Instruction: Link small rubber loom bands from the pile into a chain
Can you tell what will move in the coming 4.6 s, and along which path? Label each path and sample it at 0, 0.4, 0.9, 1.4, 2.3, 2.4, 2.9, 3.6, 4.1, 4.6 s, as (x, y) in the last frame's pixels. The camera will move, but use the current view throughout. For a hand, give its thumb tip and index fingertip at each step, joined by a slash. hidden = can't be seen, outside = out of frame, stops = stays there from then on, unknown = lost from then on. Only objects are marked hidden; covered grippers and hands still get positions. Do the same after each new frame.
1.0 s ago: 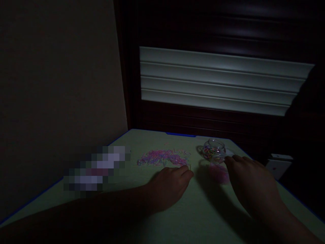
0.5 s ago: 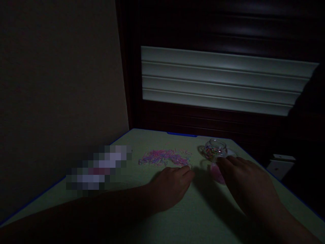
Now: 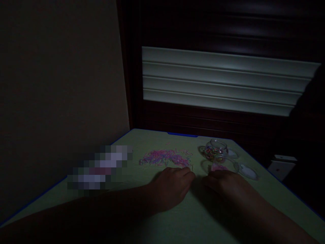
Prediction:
small pink rubber loom band: hidden hidden hidden hidden hidden hidden (176, 160) (188, 171) (194, 174) (201, 177)
left hand: (190, 183)/(191, 184) (186, 181)/(186, 181) (170, 165)/(175, 166) (168, 166)/(172, 167) (168, 165)/(173, 164) (166, 166)/(173, 165) (168, 165)/(173, 165) (185, 173)/(187, 174) (192, 180)/(192, 182) (192, 182)/(191, 183)
right hand: (211, 186)/(209, 191) (208, 190)/(207, 195) (204, 191)/(205, 197) (204, 192)/(205, 198) (202, 193)/(202, 198) (202, 192)/(202, 198) (202, 193)/(204, 199) (209, 180)/(207, 186) (206, 183)/(205, 187) (210, 181)/(208, 188)

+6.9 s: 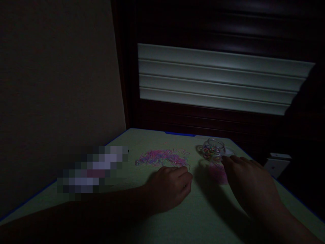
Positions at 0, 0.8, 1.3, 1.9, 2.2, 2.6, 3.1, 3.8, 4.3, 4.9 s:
small pink rubber loom band: hidden hidden hidden hidden hidden hidden hidden hidden (176, 161) (186, 171)
left hand: (189, 182)/(187, 184) (181, 174)/(180, 178) (173, 166)/(175, 169) (167, 166)/(174, 167) (167, 167)/(175, 167) (169, 167)/(175, 167) (168, 167)/(176, 168) (167, 169)/(174, 168) (166, 169)/(175, 167) (184, 175)/(186, 177)
right hand: (234, 169)/(225, 167) (213, 185)/(208, 190) (210, 184)/(208, 190) (211, 184)/(207, 190) (213, 185)/(208, 189) (212, 184)/(207, 189) (211, 184)/(207, 189) (212, 184)/(208, 190) (212, 185)/(208, 190) (211, 180)/(208, 188)

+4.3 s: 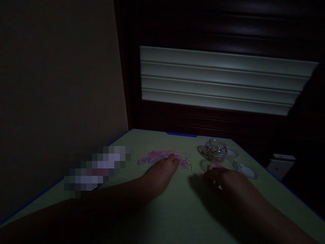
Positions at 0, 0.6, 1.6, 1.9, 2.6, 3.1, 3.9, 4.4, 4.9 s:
small pink rubber loom band: (178, 161) (188, 171) (195, 176) (201, 177) (219, 161) (226, 162) hidden hidden hidden
left hand: (168, 169)/(177, 167) (185, 174)/(188, 177) (191, 184)/(191, 186) (191, 184)/(192, 186) (191, 183)/(190, 187) (191, 183)/(191, 187) (190, 183)/(190, 185) (175, 164)/(174, 167) (172, 162)/(172, 163)
right hand: (214, 185)/(210, 190) (213, 180)/(210, 188) (211, 183)/(204, 187) (213, 185)/(206, 189) (230, 168)/(224, 169) (240, 169)/(231, 169) (214, 181)/(208, 187) (214, 186)/(210, 191) (212, 184)/(208, 190)

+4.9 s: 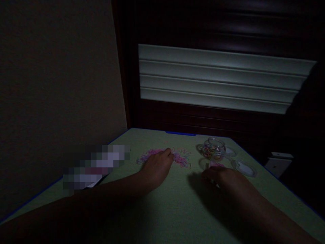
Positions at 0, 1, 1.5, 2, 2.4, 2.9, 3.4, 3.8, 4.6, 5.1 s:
small pink rubber loom band: hidden hidden (177, 156) (187, 167) (191, 166) (195, 171) (199, 171) (209, 163) (223, 161) hidden
left hand: (171, 160)/(171, 162) (174, 161)/(174, 162) (174, 160)/(175, 162) (187, 168)/(187, 170) (191, 165)/(190, 167) (195, 170)/(194, 172) (194, 169)/(191, 171) (191, 170)/(190, 171) stops
right hand: (211, 182)/(206, 188) (210, 184)/(207, 189) (209, 183)/(207, 189) (210, 181)/(207, 188) (202, 183)/(203, 188) (199, 183)/(198, 186) (209, 176)/(203, 181) (216, 170)/(212, 168) (236, 168)/(226, 165) (237, 169)/(226, 164)

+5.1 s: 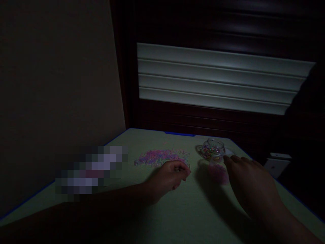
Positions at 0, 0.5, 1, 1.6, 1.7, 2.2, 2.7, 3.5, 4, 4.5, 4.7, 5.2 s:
small pink rubber loom band: hidden hidden hidden hidden hidden (176, 163) (181, 163) (192, 174) (198, 176) (213, 161) (224, 161) hidden
left hand: (189, 171)/(189, 173) (190, 172)/(189, 174) (173, 168)/(174, 173) (168, 166)/(171, 167) (166, 166)/(171, 167) (168, 167)/(172, 167) (167, 170)/(175, 169) (184, 181)/(186, 181) (186, 184)/(186, 184) stops
right hand: (237, 170)/(226, 165) (208, 183)/(205, 186) (203, 188)/(202, 191) (201, 191)/(202, 196) (201, 191)/(202, 196) (200, 192)/(200, 196) (204, 186)/(204, 192) (208, 180)/(202, 186) (208, 181)/(204, 189) (220, 169)/(216, 170) (237, 169)/(229, 170) (234, 170)/(223, 166)

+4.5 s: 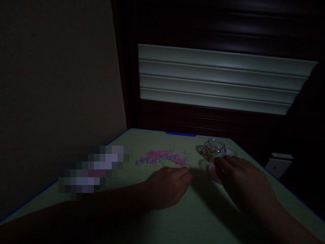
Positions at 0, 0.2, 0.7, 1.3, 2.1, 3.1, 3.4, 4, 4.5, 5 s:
small pink rubber loom band: (214, 161) (225, 161) hidden hidden hidden hidden hidden hidden hidden hidden
small pink rubber loom band: hidden hidden hidden hidden hidden hidden (175, 156) (185, 168) (190, 171) (193, 173)
left hand: (187, 184)/(187, 184) (187, 184)/(187, 184) (186, 184)/(188, 184) (184, 181)/(184, 182) (160, 159)/(163, 161) (169, 160)/(170, 160) (169, 161)/(171, 161) (186, 168)/(184, 170) (192, 170)/(189, 172) (194, 173)/(191, 175)
right hand: (221, 169)/(217, 170) (238, 169)/(230, 170) (235, 170)/(224, 166) (215, 183)/(210, 190) (212, 185)/(210, 192) (212, 184)/(208, 191) (214, 186)/(208, 191) (215, 184)/(208, 189) (212, 182)/(209, 190) (202, 186)/(198, 182)

